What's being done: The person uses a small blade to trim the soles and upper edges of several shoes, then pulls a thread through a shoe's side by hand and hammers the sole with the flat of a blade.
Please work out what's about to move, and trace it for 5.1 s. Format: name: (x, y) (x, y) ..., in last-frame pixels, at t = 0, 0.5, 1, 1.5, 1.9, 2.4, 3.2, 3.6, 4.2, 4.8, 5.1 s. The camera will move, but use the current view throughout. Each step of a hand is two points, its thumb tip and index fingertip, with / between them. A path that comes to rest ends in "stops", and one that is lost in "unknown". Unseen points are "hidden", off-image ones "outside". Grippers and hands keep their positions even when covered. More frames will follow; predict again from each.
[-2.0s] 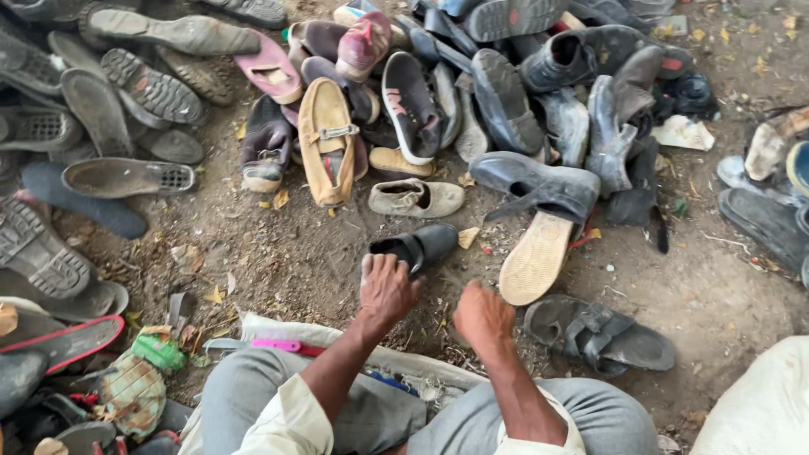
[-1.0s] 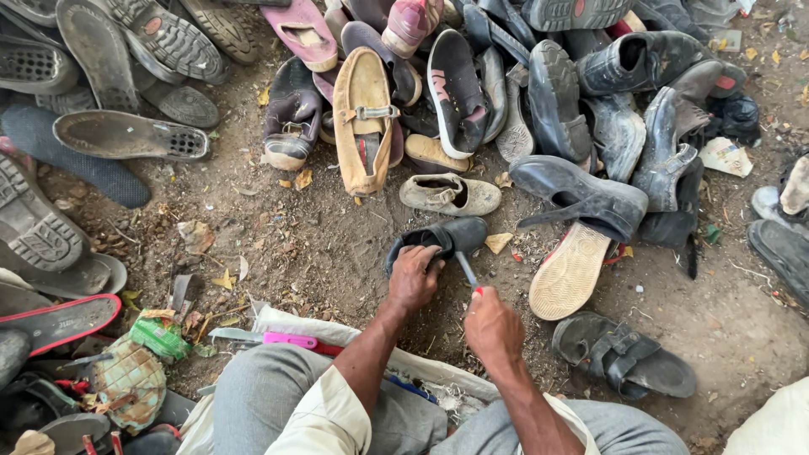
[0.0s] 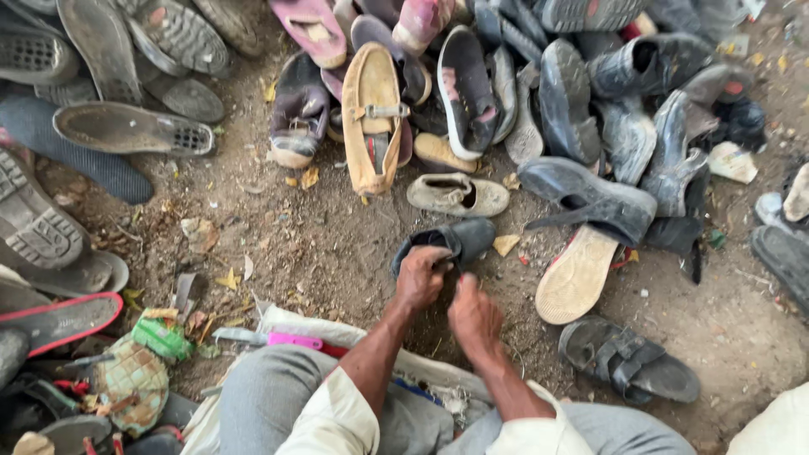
small knife with red handle: (460, 272) (458, 280) (450, 285) (444, 290) (433, 306) (433, 305) (427, 292) (420, 301) (412, 307) (432, 305) (444, 305)
small black slip-on shoe: (445, 245) (445, 242) (450, 239) (450, 238) (450, 241) (447, 240) (436, 239) (439, 236) (441, 235) (425, 243) (429, 250)
left hand: (448, 260)/(449, 250) (451, 263)/(449, 249) (450, 256)/(448, 244) (448, 257)/(446, 245) (449, 257)/(446, 244) (452, 258)/(451, 242) (435, 279)/(426, 273) (439, 271)/(431, 263) (443, 271)/(435, 264) (443, 275)/(432, 281) (429, 312)/(421, 300)
right hand: (461, 286)/(464, 291) (463, 290)/(456, 297) (452, 296)/(444, 308) (443, 299)/(443, 308) (432, 309)/(432, 313) (431, 311)/(430, 311) (425, 292)/(426, 295) (418, 302)/(418, 308) (410, 314)/(408, 320) (437, 317)/(434, 317) (447, 312)/(445, 316)

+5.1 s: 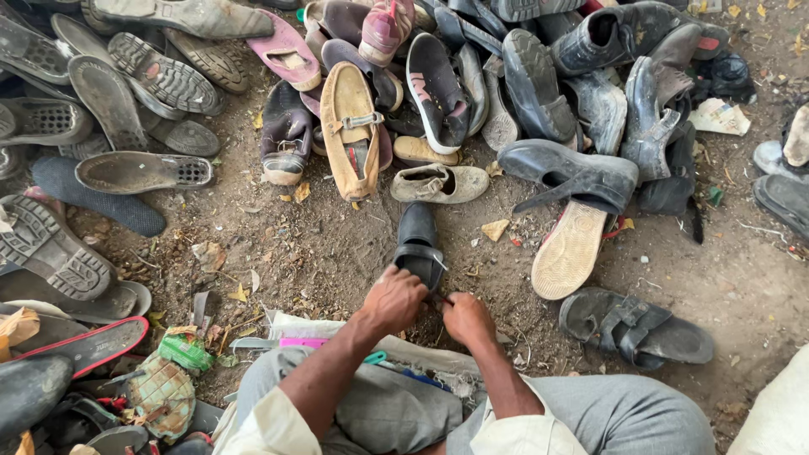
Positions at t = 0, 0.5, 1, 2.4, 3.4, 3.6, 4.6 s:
small knife with red handle: (442, 300) (476, 275) (474, 290) (469, 276) (452, 281) (452, 266) (442, 267)
small black slip-on shoe: (418, 248) (432, 233) (434, 231) (405, 259) (411, 250) (412, 247) (412, 239)
left hand: (425, 307)/(417, 297) (475, 264)/(467, 257) (477, 263)/(469, 256) (457, 266)/(450, 263) (454, 236)/(442, 236) (454, 235)/(441, 237) (432, 264)/(428, 257)
right hand: (446, 306)/(445, 311) (478, 277)/(483, 290) (477, 299)/(478, 312) (469, 281)/(470, 285) (450, 288)/(451, 300) (451, 276)/(446, 285) (443, 272)/(445, 281)

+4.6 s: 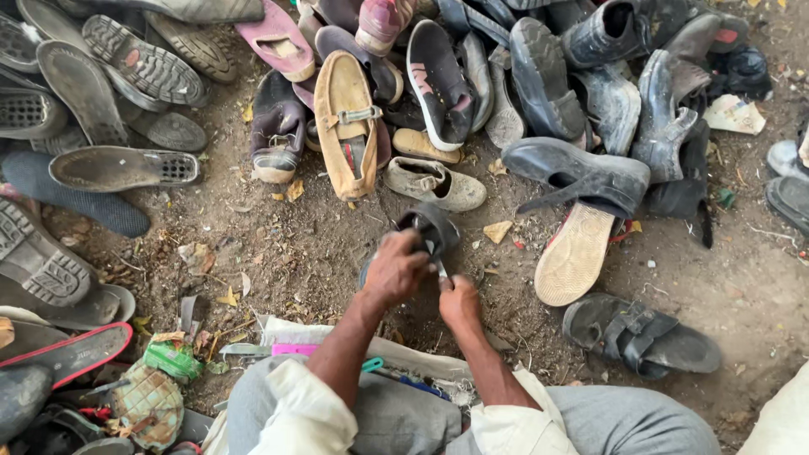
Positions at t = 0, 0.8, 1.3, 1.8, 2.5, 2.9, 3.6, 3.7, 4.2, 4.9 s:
small knife with red handle: (442, 273) (433, 270) (423, 305) (433, 292) (428, 300) (424, 313) (429, 319) (427, 312) (418, 273) (440, 283)
small black slip-on shoe: (412, 246) (414, 244) (414, 243) (414, 241) (420, 238) (427, 239) (436, 241) (437, 242) (381, 252) (391, 242)
left hand: (433, 273)/(428, 265) (425, 256)/(419, 249) (420, 251)/(415, 245) (425, 276)/(407, 267) (426, 263)/(419, 263) (429, 264)/(422, 262) (430, 255)/(422, 246) (442, 265)/(436, 265) (383, 270)/(386, 276) (436, 268)/(423, 260)
right hand: (443, 278)/(446, 287) (429, 278)/(435, 288) (422, 307)/(424, 314) (432, 294)/(438, 302) (431, 304)/(434, 316) (425, 317)/(425, 333) (424, 322)/(415, 327) (427, 318)/(419, 323) (425, 290)/(422, 286) (434, 287)/(434, 296)

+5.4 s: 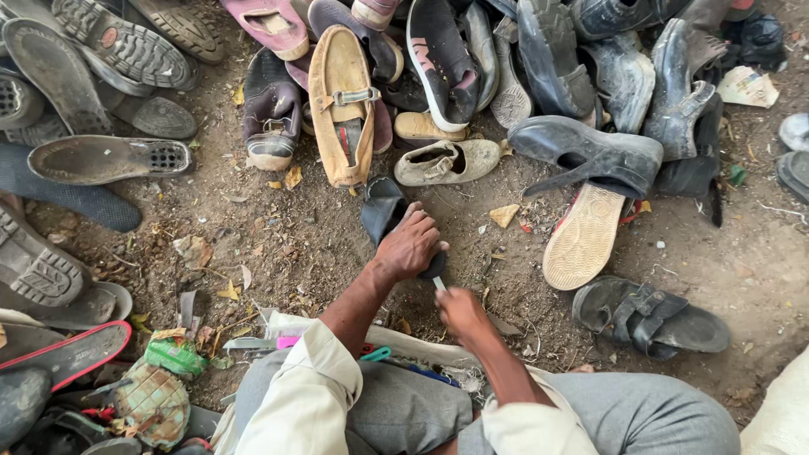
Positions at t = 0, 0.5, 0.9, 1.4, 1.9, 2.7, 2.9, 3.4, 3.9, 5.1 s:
small knife with red handle: (440, 286) (441, 271) (442, 259) (430, 264) (403, 285) (390, 274) (391, 271) (426, 256) (395, 299) (423, 251)
small black slip-on shoe: (399, 227) (392, 232) (386, 244) (389, 242) (391, 240) (389, 231) (388, 232) (412, 239) (410, 238) (396, 231)
left hand: (447, 245)/(429, 244) (439, 219)/(424, 225) (437, 241)/(422, 227) (432, 224)/(419, 223) (427, 213)/(415, 216) (393, 188)/(391, 198) (380, 183)/(382, 192) (432, 217)/(411, 209) (432, 209)/(417, 205) (398, 269)/(384, 218)
right hand: (441, 293)/(438, 309) (439, 281)/(436, 292) (441, 265)/(444, 277) (425, 272)/(426, 281) (403, 291)/(398, 300) (387, 284)/(379, 291) (389, 276)/(383, 285) (420, 274)/(416, 274) (396, 296)/(397, 307) (433, 263)/(426, 262)

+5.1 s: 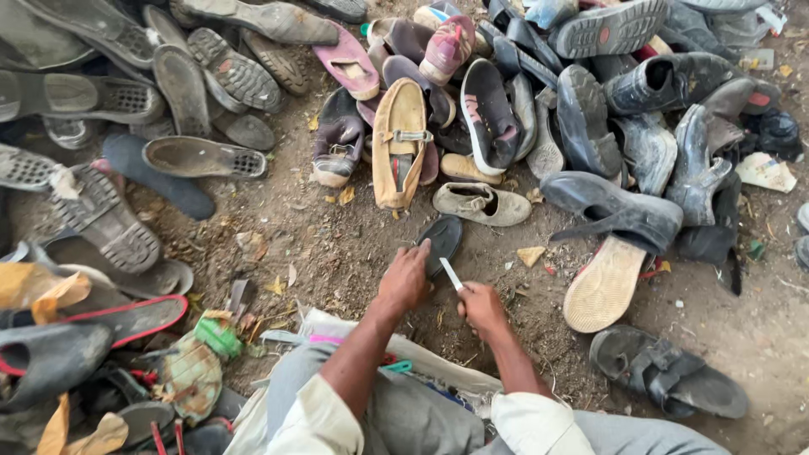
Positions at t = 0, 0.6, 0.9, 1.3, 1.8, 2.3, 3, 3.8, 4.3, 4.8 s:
small knife with red handle: (453, 276) (449, 263) (450, 264) (451, 268) (484, 251) (517, 278) hidden hidden (485, 271) (482, 268)
dusty gray-black shoe with strap: (613, 210) (613, 210) (613, 210) (613, 210) (613, 210) (613, 210) (631, 198) (463, 247) (471, 250) (470, 250)
thin dark insole: (437, 245) (435, 235) (436, 234) (408, 205) hidden hidden hidden hidden hidden hidden
left hand: (429, 286)/(424, 238) (437, 271)/(426, 242) (437, 262)/(427, 256) (400, 226)/(401, 235) (416, 270)/(394, 249) (415, 290)/(402, 275) (656, 207)/(616, 211) (459, 270)/(457, 262) (471, 271)/(474, 259) (474, 267)/(470, 268)
right hand: (460, 288)/(453, 287) (460, 274)/(448, 272) (459, 274)/(447, 275) (457, 281)/(457, 283) (493, 282)/(488, 273) (531, 299)/(532, 301) (497, 327)/(498, 327) (506, 330)/(509, 334) (486, 281)/(491, 285) (484, 277)/(488, 281)

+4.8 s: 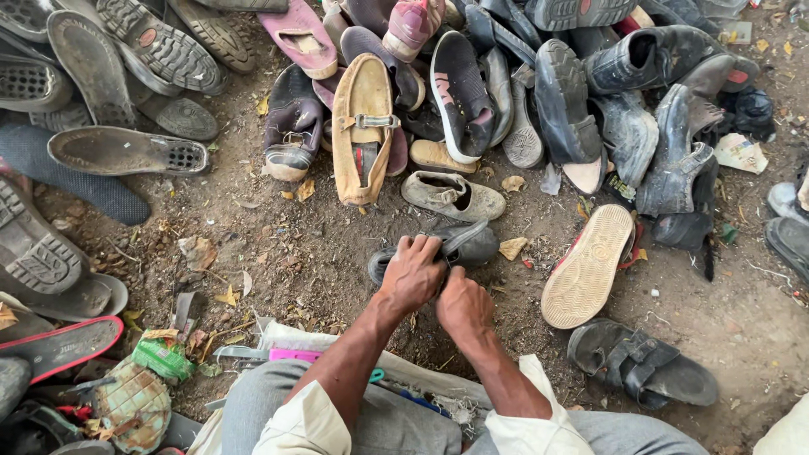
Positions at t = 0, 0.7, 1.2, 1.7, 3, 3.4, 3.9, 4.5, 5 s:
small knife with red handle: (449, 269) (445, 279) (442, 286) (432, 292) (409, 310) (409, 292) (410, 305) (444, 294) (435, 317)
dusty gray-black shoe with strap: (436, 253) (437, 257) (435, 257) (436, 259) (434, 251) (434, 247) (433, 255) (461, 252) (461, 248)
left hand: (441, 272)/(436, 272) (442, 275)/(436, 277) (443, 266)/(439, 269) (439, 265)/(439, 264) (443, 259)/(439, 250) (397, 269)/(425, 230) (403, 286)/(400, 275) (454, 291)/(441, 292) (453, 281)/(441, 280)
right hand: (451, 279)/(456, 281) (453, 284)/(453, 287) (450, 284)/(443, 286) (430, 289)/(425, 297) (409, 321)/(401, 320) (407, 307)/(399, 309) (411, 308)/(400, 313) (442, 306)/(439, 304) (432, 330)/(424, 335)

